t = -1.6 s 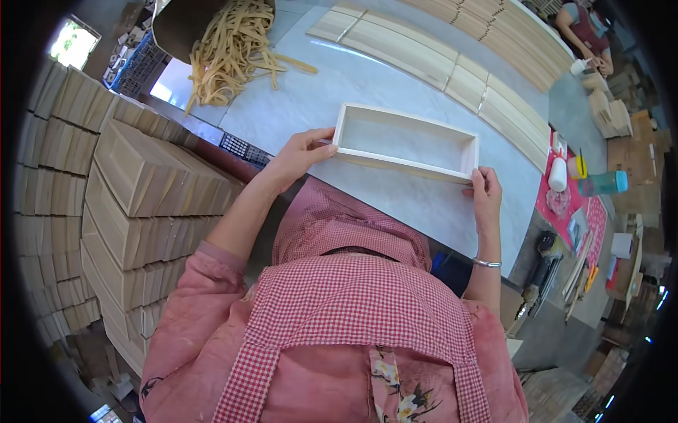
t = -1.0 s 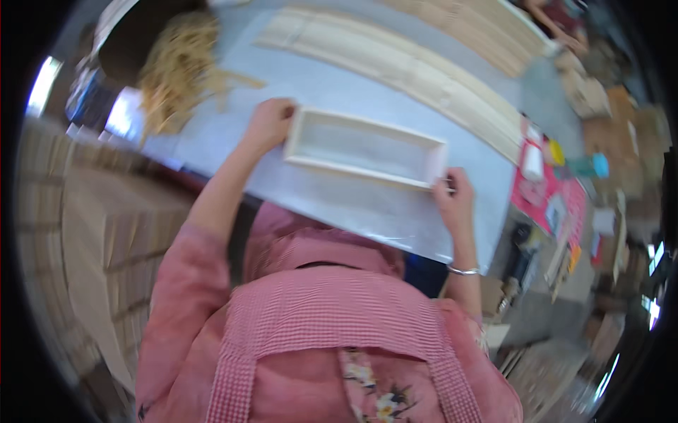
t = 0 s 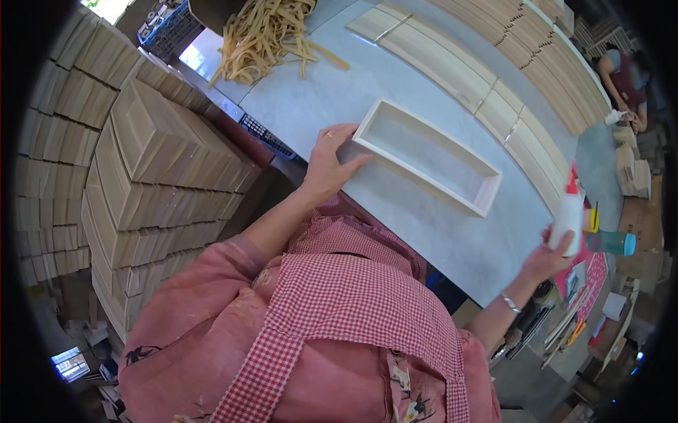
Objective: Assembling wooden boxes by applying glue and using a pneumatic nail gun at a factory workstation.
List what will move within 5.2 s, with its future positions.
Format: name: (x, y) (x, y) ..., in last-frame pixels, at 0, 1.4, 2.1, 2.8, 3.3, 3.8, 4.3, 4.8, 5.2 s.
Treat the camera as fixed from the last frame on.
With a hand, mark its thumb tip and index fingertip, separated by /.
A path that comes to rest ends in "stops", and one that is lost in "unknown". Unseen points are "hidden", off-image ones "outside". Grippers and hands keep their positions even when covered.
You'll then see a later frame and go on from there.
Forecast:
white glue bottle with red nozzle: (569, 219) (428, 133) (492, 186) (522, 220) (514, 254) (429, 193) (441, 196) (494, 248) (512, 267)
right hand: (570, 231)/(573, 230) (420, 142)/(454, 125) (483, 192)/(516, 185) (514, 221)/(542, 221) (507, 257)/(534, 255) (423, 201)/(459, 185) (434, 203)/(468, 186) (488, 253)/(518, 246) (507, 270)/(533, 267)

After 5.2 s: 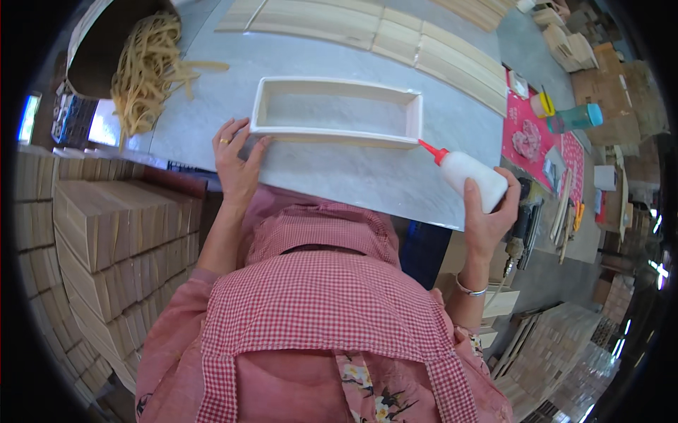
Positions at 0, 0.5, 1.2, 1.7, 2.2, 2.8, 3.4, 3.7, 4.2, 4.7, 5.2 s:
rectangular wooden box frame: (337, 111) (325, 119) (284, 105) (304, 99) (337, 111) (330, 135) (319, 139) (320, 138) (317, 139) (333, 138) (328, 140)
white glue bottle with red nozzle: (472, 179) (526, 133) (522, 115) stops
thin flat wooden base panel: hidden hidden (509, 296) (497, 300) (563, 169) (311, 102) (316, 107) (316, 107) (321, 107) (340, 109) (335, 108)
left hand: (264, 140)/(255, 123) (248, 148)/(241, 133) (225, 134)/(209, 124) (238, 131)/(225, 114) (267, 145)/(255, 124) (264, 141)/(254, 126) (258, 138)/(253, 128) (256, 139)/(252, 129) (252, 139)/(248, 128) (247, 136)/(243, 125) (237, 144)/(233, 130)
right hand: (469, 184)/(496, 169) (519, 135)/(532, 147) (549, 153)/(555, 154) (483, 290)/(478, 306) (540, 213)/(564, 201) (386, 124)/(362, 67) (383, 134)/(366, 82) (380, 135)/(364, 86) (382, 114)/(379, 80) (419, 150)/(419, 146) (415, 149)/(414, 150)

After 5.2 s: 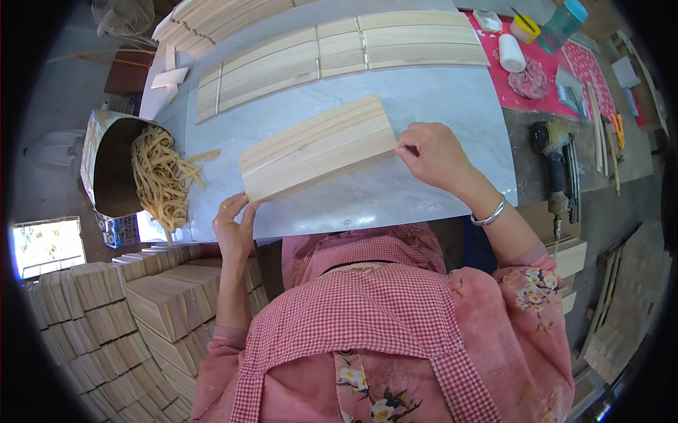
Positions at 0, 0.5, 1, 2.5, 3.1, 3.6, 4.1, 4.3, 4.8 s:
rectangular wooden box frame: (323, 177) (318, 158) (315, 157) (319, 161) (317, 159) (324, 162) stops
thin flat wooden base panel: (318, 145) (317, 144) (313, 144) (318, 146) (304, 149) (299, 153) stops
yellow and black pneumatic nail gun: (555, 159) (555, 159) (555, 159) (555, 159) (554, 146) (546, 119) (442, 111) (441, 114) (422, 90)
left hand: (254, 209)/(247, 199) (367, 166)/(351, 135) (372, 161)/(355, 136) (374, 158)/(357, 136) (372, 133)/(350, 118) (382, 128)/(362, 105) stops
right hand: (406, 149)/(407, 150) (380, 112)/(381, 106) (376, 114)/(377, 111) (401, 156)/(401, 155) (545, 161)/(563, 153) (543, 145)/(549, 141) (449, 139)/(454, 114) (446, 143)/(452, 119) (428, 116)/(440, 101)

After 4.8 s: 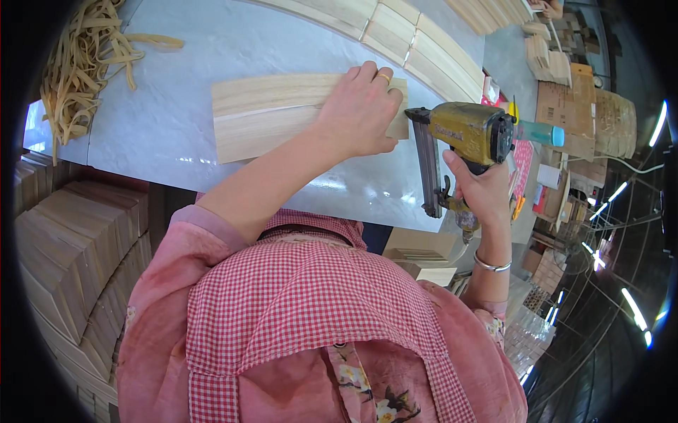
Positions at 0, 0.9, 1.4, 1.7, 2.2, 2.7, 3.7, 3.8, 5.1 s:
rectangular wooden box frame: (309, 125) (309, 126) (306, 122) (309, 118) (368, 120) (367, 118) (350, 115) (348, 115) (330, 111)
thin flat wooden base panel: (309, 110) (309, 115) (306, 111) (309, 111) (371, 113) (370, 112) (359, 108) (356, 108) (333, 110)
yellow and black pneumatic nail gun: (464, 142) (468, 100) (464, 89) (482, 145) (458, 174) (452, 174) (378, 180) (377, 178) (370, 68)
left hand: (390, 129)/(386, 100) (386, 136)/(387, 95) (380, 141)/(382, 94) (242, 150)/(243, 96) (315, 131)/(322, 88) (315, 134)/(322, 91) (302, 143)/(313, 90) (301, 143)/(312, 89) (244, 138)/(231, 85)
right hand: (449, 158)/(457, 149) (455, 116)/(463, 117) (455, 112)/(464, 113) (466, 160)/(474, 154) (444, 188)/(452, 177) (434, 190)/(443, 182) (368, 205)/(385, 183) (368, 204)/(385, 182) (377, 109)/(400, 90)

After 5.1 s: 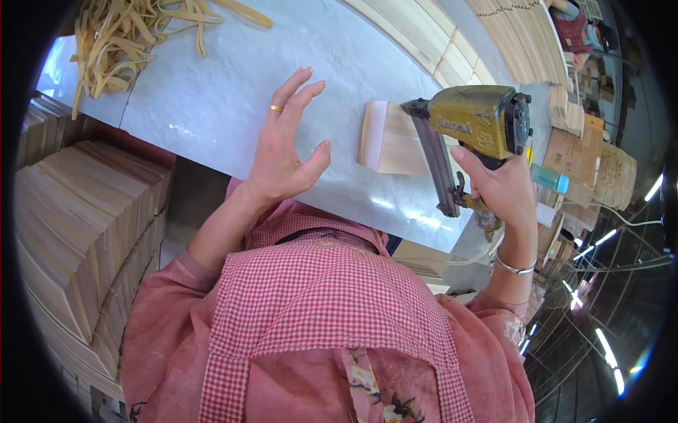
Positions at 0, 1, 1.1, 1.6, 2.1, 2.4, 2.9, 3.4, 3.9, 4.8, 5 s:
rectangular wooden box frame: (408, 140) (417, 142) (416, 142) (420, 143) (388, 134) (370, 123) (373, 117) (350, 115) hidden (143, 414) outside
thin flat wooden base panel: (411, 140) (421, 143) (421, 143) (423, 144) (386, 140) (368, 129) (370, 117) (340, 91) hidden outside outside
yellow and black pneumatic nail gun: (474, 127) (513, 149) (511, 147) (515, 157) (490, 221) (484, 213) (487, 231) stops
left hand: (320, 143)/(327, 89) (415, 165)/(428, 135) (416, 165)/(429, 134) (416, 163)/(427, 132) (374, 103)/(368, 114) (318, 93)/(312, 91) (289, 127)/(285, 112) (242, 142)/(233, 107) outside (124, 409)/(119, 408) (117, 410)/(109, 410)
right hand: (454, 152)/(469, 137) (496, 164)/(501, 156) (494, 163)/(499, 156) (495, 169)/(500, 166) (478, 231)/(490, 226) (475, 224)/(488, 221) (422, 157)/(430, 142) (396, 157)/(400, 134) (360, 141)/(361, 117) (396, 140)/(398, 114) (427, 125)/(427, 109)

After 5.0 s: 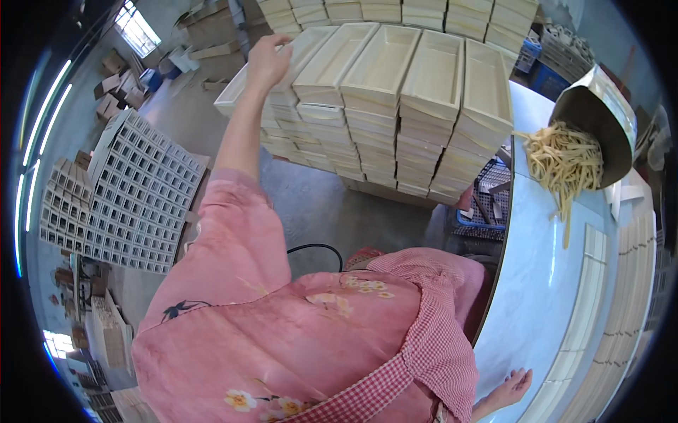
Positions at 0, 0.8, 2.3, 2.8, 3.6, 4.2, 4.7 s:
foldable jointed wooden frame strip: (574, 323) (574, 323) (556, 357) (556, 358) (534, 329) (539, 325) (536, 312)
left hand: (286, 49)/(285, 40) (293, 96)/(302, 86) (582, 240)/(593, 247) (546, 278)/(549, 281) (544, 281)/(550, 281) (514, 289)/(551, 278) (513, 294)/(550, 282)

